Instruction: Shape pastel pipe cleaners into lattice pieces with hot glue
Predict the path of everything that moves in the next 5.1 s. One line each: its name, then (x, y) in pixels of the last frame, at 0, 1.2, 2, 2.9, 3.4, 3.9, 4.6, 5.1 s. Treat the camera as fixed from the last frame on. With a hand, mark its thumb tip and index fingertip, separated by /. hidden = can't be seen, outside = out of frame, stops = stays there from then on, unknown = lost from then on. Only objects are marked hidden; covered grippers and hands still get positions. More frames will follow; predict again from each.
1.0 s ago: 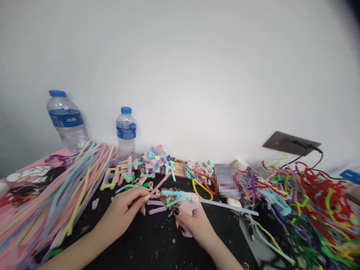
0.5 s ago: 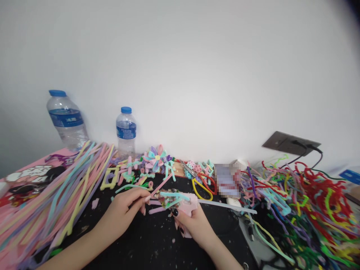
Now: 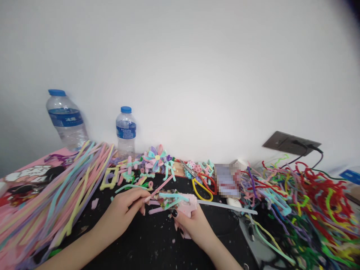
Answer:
folded pink pipe cleaner: (157, 190) (156, 189) (154, 188) (154, 188) (153, 186) (153, 185) (150, 182) (151, 182)
left hand: (147, 195)/(151, 203) (146, 194)/(151, 199) (143, 194)/(150, 195) (143, 192)/(149, 194) (141, 191)/(145, 194) (142, 190)/(146, 193) (140, 187)/(144, 190) (139, 188)/(143, 191)
right hand: (173, 210)/(173, 205) (173, 210)/(175, 213) (174, 210)/(175, 214) (175, 209)/(176, 213) (175, 206)/(178, 213) (176, 206)/(179, 213) (178, 204)/(181, 215) (179, 204)/(181, 213)

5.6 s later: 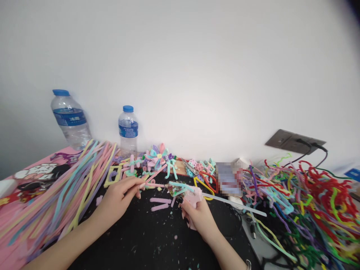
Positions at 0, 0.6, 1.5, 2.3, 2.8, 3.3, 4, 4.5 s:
folded pink pipe cleaner: (153, 180) (151, 179) (150, 172) (159, 184) (163, 196) (165, 205) stops
left hand: (142, 184)/(146, 188) (141, 183)/(145, 184) (139, 180)/(142, 182) (149, 188)/(150, 191) (154, 198)/(155, 206) (156, 201)/(156, 214) (156, 205)/(156, 216) (157, 207)/(155, 218)
right hand: (181, 199)/(183, 208) (181, 199)/(184, 209) (190, 194)/(187, 194) (201, 202)/(196, 186) (186, 208)/(186, 182) (177, 207)/(173, 198) (177, 204)/(174, 202) (176, 204)/(175, 204)

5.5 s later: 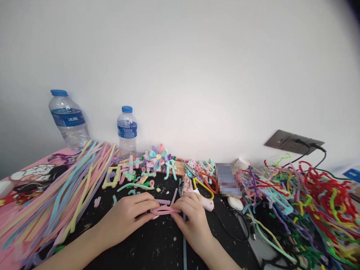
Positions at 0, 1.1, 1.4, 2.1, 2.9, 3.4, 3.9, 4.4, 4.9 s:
left hand: (155, 213)/(160, 211) (154, 209)/(154, 215) (153, 209)/(154, 215) (152, 208)/(154, 214) (152, 206)/(154, 213) (155, 210)/(157, 210) (153, 207)/(155, 211) (154, 212)/(157, 216) (156, 215)/(158, 219)

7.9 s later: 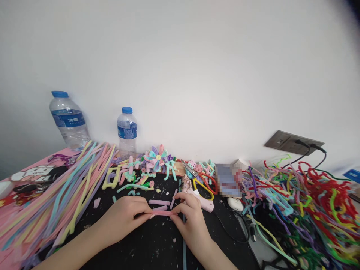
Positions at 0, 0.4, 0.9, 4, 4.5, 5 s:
folded pink pipe cleaner: (162, 213) (162, 212) (160, 212) (165, 204) stops

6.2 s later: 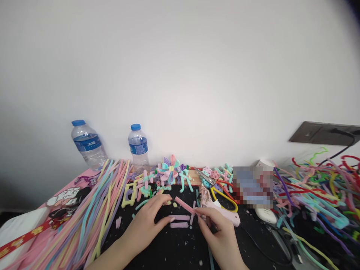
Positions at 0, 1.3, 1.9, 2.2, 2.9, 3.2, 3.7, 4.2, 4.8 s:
folded pink pipe cleaner: (185, 205) (182, 222) (181, 220) (182, 220) (182, 218) (182, 217) (185, 210) (176, 224) (175, 220)
left hand: (168, 216)/(173, 201) (170, 217)/(173, 221) (171, 220)/(174, 220) (171, 219)/(174, 221) (170, 223)/(174, 210) (164, 204)/(167, 197) (170, 208)/(170, 215) (186, 234)/(190, 238) (181, 223)/(181, 235)
right hand: (200, 216)/(194, 213) (193, 230)/(189, 228) (195, 222)/(192, 225) (195, 223)/(192, 224) (197, 222)/(193, 224) (198, 221)/(193, 224) (199, 220)/(195, 223) (188, 233)/(191, 245) (187, 239)/(189, 252)

